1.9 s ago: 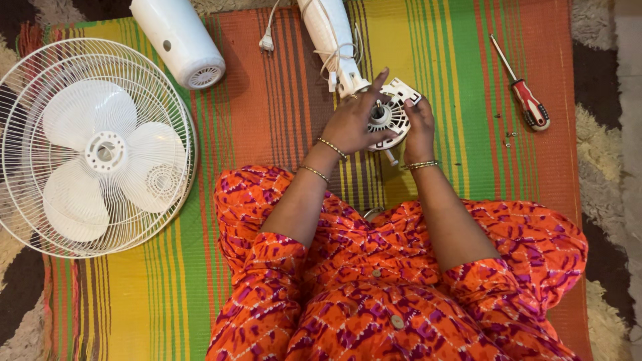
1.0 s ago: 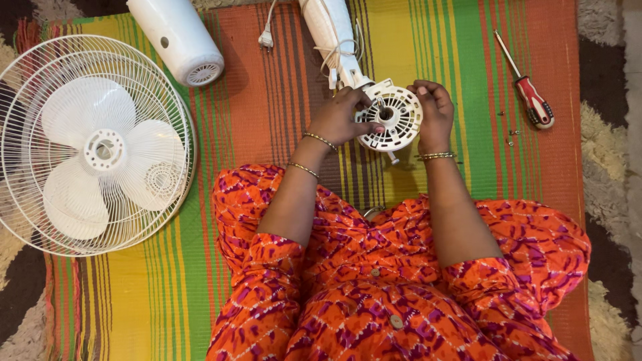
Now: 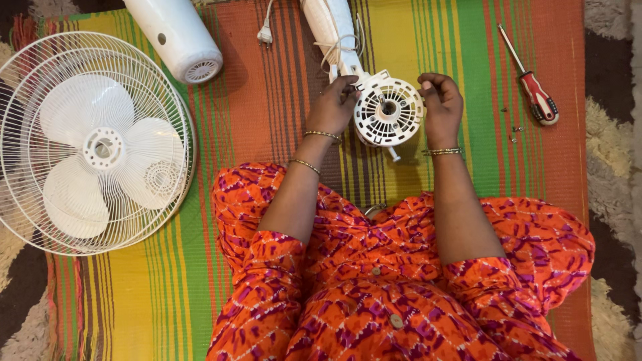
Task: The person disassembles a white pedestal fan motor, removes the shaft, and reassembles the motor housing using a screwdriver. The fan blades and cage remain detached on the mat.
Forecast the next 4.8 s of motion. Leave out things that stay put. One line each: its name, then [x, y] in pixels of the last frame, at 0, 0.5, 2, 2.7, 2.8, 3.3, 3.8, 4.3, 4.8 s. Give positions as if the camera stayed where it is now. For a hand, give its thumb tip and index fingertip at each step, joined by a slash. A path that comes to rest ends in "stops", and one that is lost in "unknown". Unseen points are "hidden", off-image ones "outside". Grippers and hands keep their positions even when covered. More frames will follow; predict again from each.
round white slotted motor cover: [388, 110] [386, 112] [380, 110] [381, 103] [381, 103] [380, 96] [371, 100] [307, 66] [280, 85]
metal fan motor on white stand: [379, 102] [377, 104] [377, 105] [380, 115] [380, 115] [382, 135] [378, 137] [369, 123] [381, 118]
left hand: [359, 94]/[353, 81] [336, 86]/[337, 74] [368, 100]/[349, 87] [371, 87]/[366, 80] [370, 87]/[367, 77] [360, 75]/[356, 65] [351, 72]/[353, 67] [285, 77]/[281, 76] [283, 90]/[271, 97]
right hand: [424, 83]/[424, 77] [417, 84]/[420, 81] [370, 124]/[383, 93] [371, 119]/[385, 92] [371, 119]/[384, 92] [413, 109]/[423, 63] [375, 137]/[378, 97] [370, 122]/[366, 112] [385, 105]/[391, 98]

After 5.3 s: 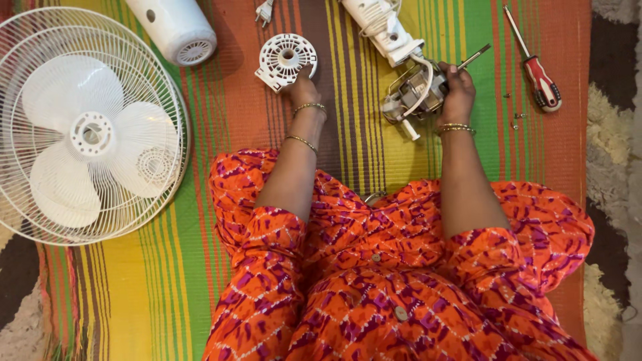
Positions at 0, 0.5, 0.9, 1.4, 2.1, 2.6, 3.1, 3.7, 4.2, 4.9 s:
metal fan motor on white stand: [415, 92] [424, 92] [426, 90] [426, 88] [421, 89] [422, 89] [420, 90] [432, 86] [436, 83] [432, 87]
left hand: [311, 67]/[287, 78] [407, 113]/[405, 95] [412, 120]/[411, 104] [404, 123]/[408, 98] [387, 116]/[387, 103] [387, 123]/[387, 112] [394, 128]/[387, 112] [402, 108]/[406, 99] [408, 117]/[412, 102] [409, 123]/[408, 100]
right hand: [452, 66]/[445, 64] [454, 70]/[445, 72] [454, 67]/[447, 69] [455, 66]/[449, 67] [454, 66]/[448, 68] [454, 66]/[448, 69] [453, 67]/[446, 71] [470, 58]/[471, 48] [427, 108]/[427, 94] [424, 111]/[423, 101]

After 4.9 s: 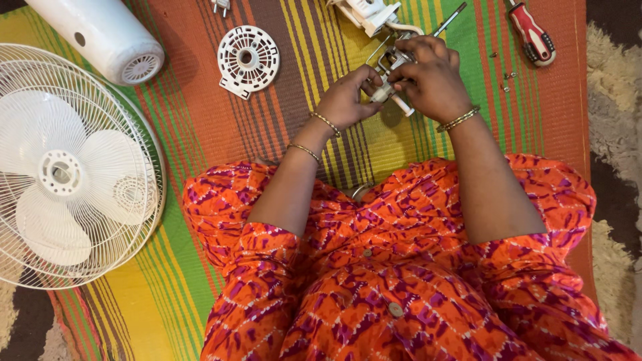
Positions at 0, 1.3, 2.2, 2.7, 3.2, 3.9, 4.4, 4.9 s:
metal fan motor on white stand: [401, 64] [398, 55] [395, 61] [396, 67] [415, 70] [414, 65] [423, 66] [422, 63]
left hand: [382, 109]/[376, 84] [374, 101]/[368, 103] [369, 90]/[370, 85] [372, 92]/[368, 82] [318, 74]/[311, 60] [221, 67]/[190, 49] [172, 37]/[118, 46] [164, 43]/[94, 44]
right hand: [396, 92]/[393, 82] [387, 93]/[382, 77] [392, 81]/[392, 63] [395, 85]/[394, 69] [444, 64]/[482, 36] [425, 92]/[459, 56] [423, 97]/[462, 49] [424, 90]/[459, 45]

